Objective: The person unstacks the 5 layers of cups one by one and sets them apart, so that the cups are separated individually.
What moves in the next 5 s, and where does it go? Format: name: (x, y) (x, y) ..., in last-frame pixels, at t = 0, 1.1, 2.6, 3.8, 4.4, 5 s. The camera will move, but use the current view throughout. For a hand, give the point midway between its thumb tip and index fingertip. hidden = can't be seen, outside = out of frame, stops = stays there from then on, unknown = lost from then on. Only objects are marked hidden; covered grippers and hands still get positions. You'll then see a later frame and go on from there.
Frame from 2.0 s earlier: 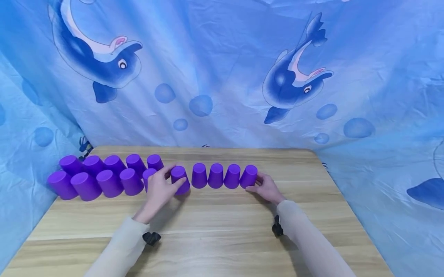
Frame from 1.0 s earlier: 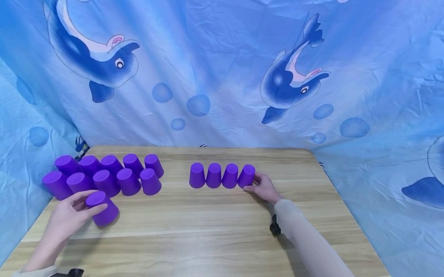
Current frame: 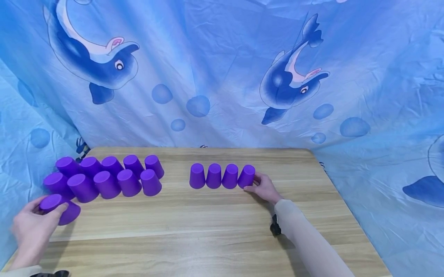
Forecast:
purple plastic cup: (197, 176) (197, 176) (197, 176) (165, 192) (121, 202) (96, 203)
left hand: (47, 202) (116, 177) (193, 172) (159, 186) (112, 194) (85, 197)

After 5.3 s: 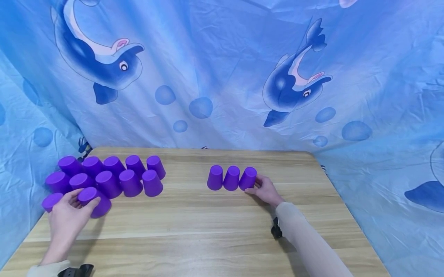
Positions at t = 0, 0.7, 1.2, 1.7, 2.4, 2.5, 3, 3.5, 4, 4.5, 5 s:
purple plastic cup: (215, 178) (215, 178) (215, 178) (215, 178) (215, 178) (215, 178) (215, 177) (210, 178) (195, 184) (163, 194) (109, 200)
left hand: (83, 196) (80, 195) (77, 187) (157, 179) (204, 174) (206, 174) (212, 173) (207, 174) (191, 179) (156, 190) (99, 197)

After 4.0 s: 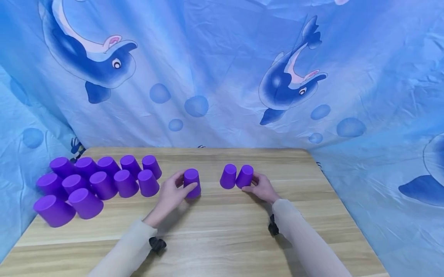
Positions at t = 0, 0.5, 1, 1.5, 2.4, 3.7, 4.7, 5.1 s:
purple plastic cup: (192, 183) (159, 195) (103, 203) (93, 204) (102, 206) stops
left hand: (188, 179) (153, 190) (94, 199) (82, 200) (91, 200) (200, 185) (225, 174) (222, 175)

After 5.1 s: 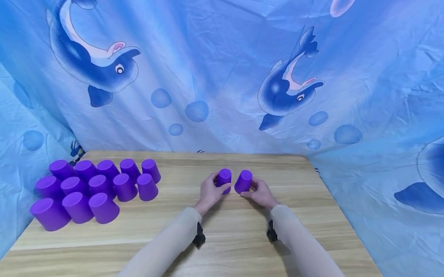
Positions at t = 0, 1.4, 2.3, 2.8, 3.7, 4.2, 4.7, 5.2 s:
purple plastic cup: (224, 182) (143, 204) (132, 208) stops
purple plastic cup: (243, 182) (243, 182) (243, 182) (243, 182) (219, 187) (196, 194) (182, 200) (168, 204)
left hand: (221, 179) (136, 199) (124, 205) stops
right hand: (237, 188) (238, 188) (238, 188) (238, 188) (215, 193) (191, 198) (176, 204) (163, 209)

